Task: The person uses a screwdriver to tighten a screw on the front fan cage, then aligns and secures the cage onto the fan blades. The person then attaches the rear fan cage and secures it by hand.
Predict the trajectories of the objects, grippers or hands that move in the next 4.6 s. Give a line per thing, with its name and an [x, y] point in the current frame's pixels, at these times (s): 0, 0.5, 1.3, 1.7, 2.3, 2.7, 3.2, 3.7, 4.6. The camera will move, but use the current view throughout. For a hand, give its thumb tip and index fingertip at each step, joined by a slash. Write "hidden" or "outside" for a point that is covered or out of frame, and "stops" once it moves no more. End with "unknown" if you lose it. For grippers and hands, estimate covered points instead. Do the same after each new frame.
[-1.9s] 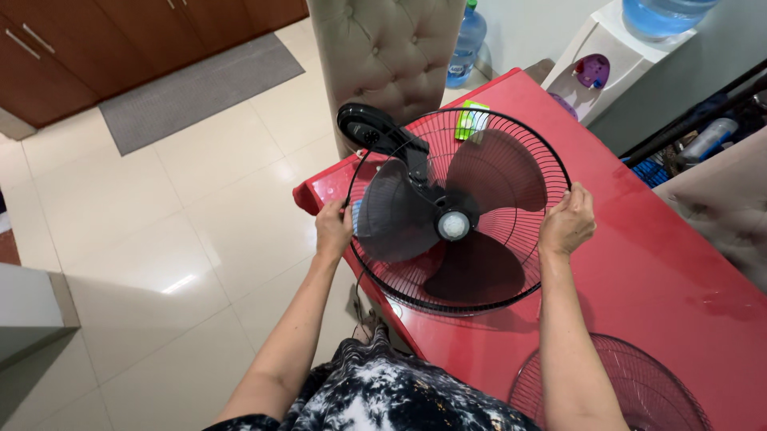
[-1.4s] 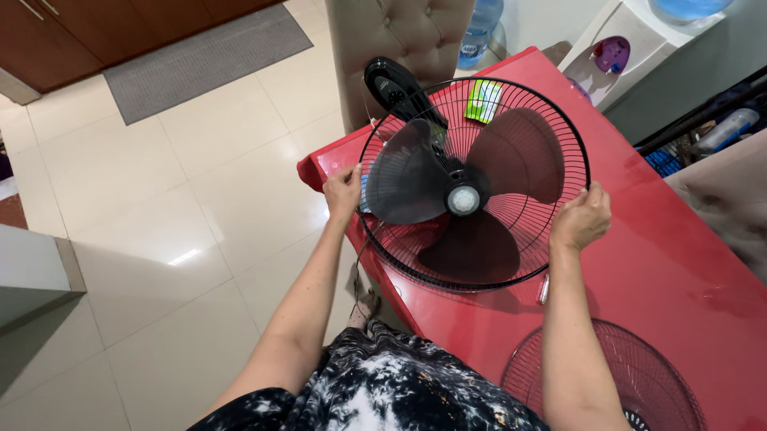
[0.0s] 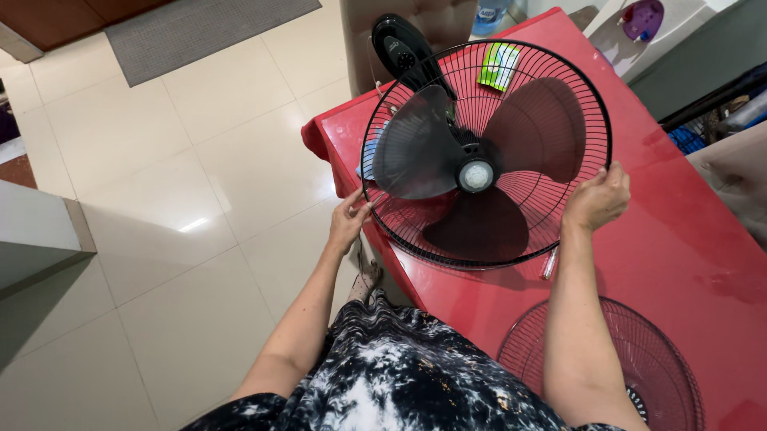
black fan with blades and rear cage: [475, 164] [474, 162] [471, 157] [471, 152] [475, 141] [476, 142] [470, 140] [471, 135] [470, 130]
black plastic rim ring: [485, 152] [484, 150] [481, 145] [483, 140] [486, 132] [486, 133] [484, 131] stops
left hand: [370, 204]/[365, 186] [369, 196]/[365, 191] [376, 210]/[364, 190] [375, 201]/[370, 197] [377, 195]/[374, 185] [388, 209]/[382, 196] [387, 206]/[385, 205] [413, 230]/[379, 205] [430, 239]/[413, 221]
right hand: [604, 174]/[614, 165] [600, 178]/[608, 172] [595, 183]/[604, 175] [593, 182]/[599, 177] [588, 187]/[596, 183] [588, 189]/[595, 186] [584, 184]/[593, 180] [584, 183]/[590, 179] [582, 180]/[586, 177]

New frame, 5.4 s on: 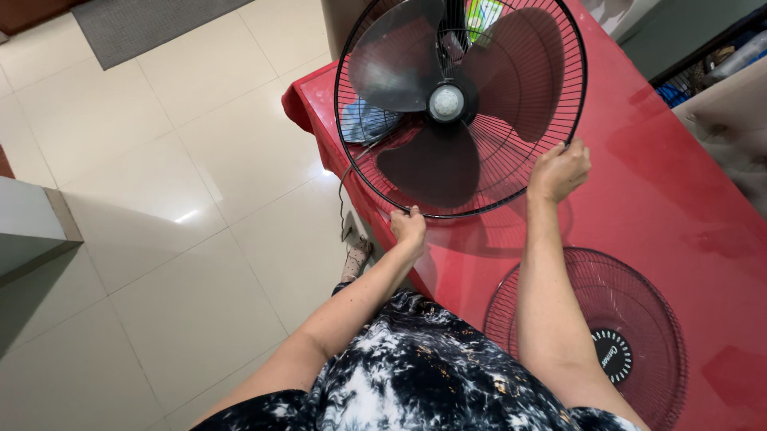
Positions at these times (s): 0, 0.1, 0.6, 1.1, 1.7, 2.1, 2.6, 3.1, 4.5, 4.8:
black fan with blades and rear cage: [447, 95] [448, 94] [444, 92] [445, 93] [440, 92] [448, 84] [448, 84] [445, 90] [455, 128] [455, 128]
black plastic rim ring: [460, 92] [460, 92] [458, 91] [459, 92] [457, 94] [464, 90] [468, 83] [461, 92] [463, 114] [461, 115]
left hand: [415, 206]/[411, 212] [413, 205]/[411, 213] [445, 212]/[430, 208] [444, 207]/[438, 211] [449, 211]/[448, 216] [447, 205]/[447, 211] [426, 196]/[420, 199] [427, 203]/[423, 212] [361, 87]/[353, 77] [348, 72]/[351, 69]
right hand: [561, 146]/[566, 144] [562, 145]/[567, 145] [560, 142]/[564, 143] [560, 142]/[563, 143] [558, 140]/[562, 139] [557, 141]/[560, 142] [560, 138]/[567, 137] [559, 135]/[571, 132] [603, 104]/[610, 97] [605, 103]/[614, 95]

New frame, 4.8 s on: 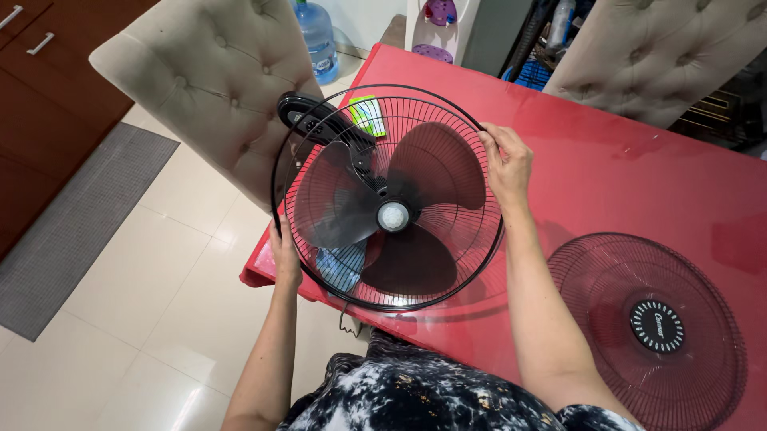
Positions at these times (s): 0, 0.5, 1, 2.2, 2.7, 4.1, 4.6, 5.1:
black plastic rim ring: [388, 196] [391, 188] [453, 201] [670, 285] [663, 283] [697, 219] [682, 234] [669, 263]
front wire fan cage with logo: [650, 326] [650, 326] [650, 326] [650, 326] outside outside outside outside
left hand: [282, 218]/[282, 210] [271, 219]/[273, 205] [320, 204]/[329, 194] [570, 246]/[558, 246] [572, 234]/[565, 228] [585, 187]/[587, 181] [569, 220]/[556, 198] [663, 245]/[630, 223]
right hand: [482, 133]/[484, 123] [498, 126]/[498, 117] [581, 177]/[612, 154] outside outside outside outside outside

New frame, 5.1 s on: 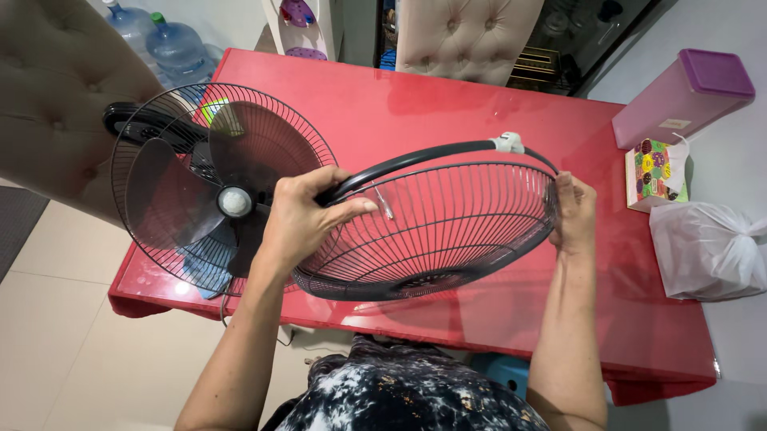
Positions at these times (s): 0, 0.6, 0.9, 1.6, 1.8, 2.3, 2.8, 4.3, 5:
black fan with blades and rear cage: [230, 194] [230, 194] [230, 194] [230, 194] [230, 194] [230, 194] [298, 202] [288, 207] [283, 209]
black plastic rim ring: [427, 218] [386, 240] [367, 252] [287, 279] [259, 281] [276, 166] [268, 183] [284, 193] [283, 201]
front wire fan cage with logo: [428, 235] [391, 252] [373, 258] [290, 289] [263, 294] [298, 207] [295, 211] [293, 207] [289, 214]
left hand: [374, 205]/[354, 190] [295, 233]/[289, 223] [278, 259]/[270, 244] [164, 300]/[156, 290] [128, 293]/[124, 283] [14, 210]/outside [164, 258]/[179, 240] [171, 267]/[175, 252] [167, 273]/[173, 260]
right hand: [566, 174]/[554, 198] [515, 181]/[504, 161] [497, 185]/[488, 166] [401, 195]/[404, 214] [377, 193]/[395, 211] [428, 116]/[434, 154] [403, 119]/[406, 157] [392, 136]/[395, 161] [383, 150]/[390, 157]

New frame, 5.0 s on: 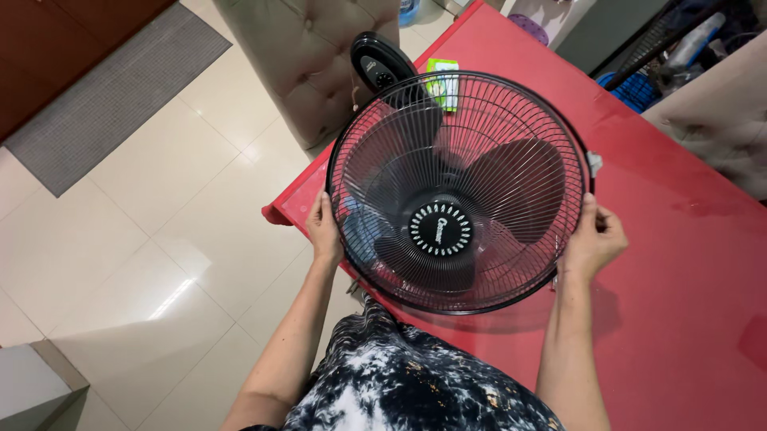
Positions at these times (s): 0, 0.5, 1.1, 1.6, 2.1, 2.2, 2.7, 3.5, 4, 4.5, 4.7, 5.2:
black fan with blades and rear cage: [443, 192] [445, 197] [474, 202] [479, 204] [479, 204] [479, 204] [486, 202] [475, 203] stops
black plastic rim ring: [460, 193] [457, 198] [474, 214] [487, 198] [488, 214] [487, 215] [454, 230] [472, 200] stops
front wire fan cage with logo: [453, 204] [448, 209] [469, 221] [472, 215] [476, 223] [476, 224] [480, 219] [479, 215] [479, 215] [478, 215] stops
left hand: [323, 195]/[330, 184] [320, 194]/[322, 196] [404, 197]/[390, 124] [412, 183]/[405, 122] [415, 193]/[400, 114] [414, 190]/[392, 110] [415, 180]/[410, 122] [418, 175]/[398, 108] [424, 168]/[407, 102] [424, 166]/[416, 104] [421, 161]/[414, 98] [425, 183]/[415, 106]
right hand: [591, 197]/[590, 206] [592, 196]/[588, 208] [602, 215]/[599, 221] [611, 208]/[609, 221] [606, 209]/[603, 212] [607, 211]/[605, 214] [562, 230]/[562, 229] [571, 253]/[598, 245] [567, 256]/[593, 253] [574, 257]/[590, 255] [576, 254]/[588, 256] [570, 256]/[591, 251]

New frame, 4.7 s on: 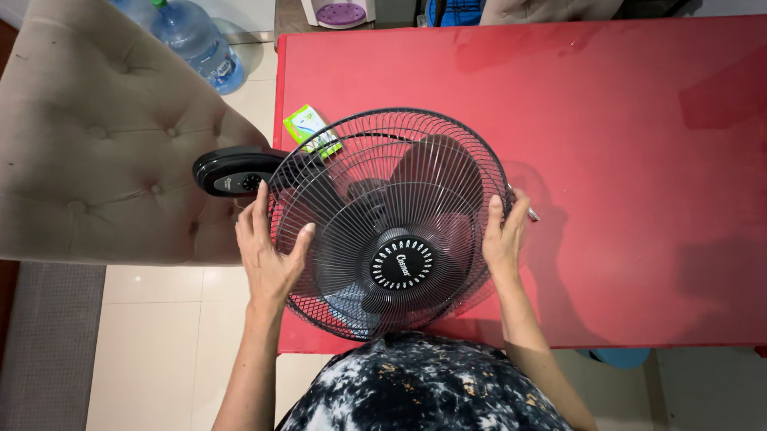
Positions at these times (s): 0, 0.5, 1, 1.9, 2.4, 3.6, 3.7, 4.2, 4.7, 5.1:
black fan with blades and rear cage: [386, 224] [386, 230] [385, 231] [369, 227] [377, 212] [378, 216] [378, 217] [376, 217] [376, 220] [371, 226]
front wire fan cage with logo: [392, 232] [388, 241] [391, 239] [372, 234] [380, 219] [382, 225] [383, 225] [380, 227] [382, 228] [377, 234]
left hand: [311, 228]/[261, 186] [325, 246]/[265, 195] [324, 228]/[261, 170] [404, 208]/[412, 113] [406, 204]/[411, 115] [403, 209]/[417, 117] [399, 210]/[416, 116] [384, 219]/[417, 117] [381, 223]/[419, 109] [387, 218]/[389, 127]
right hand: [497, 199]/[511, 189] [490, 209]/[506, 189] [494, 211]/[509, 194] [474, 217]/[492, 197] [460, 209]/[465, 177] [473, 175]/[461, 172] [476, 175]/[462, 171] [468, 176]/[458, 169] [470, 177]/[455, 166] [418, 228]/[425, 212]

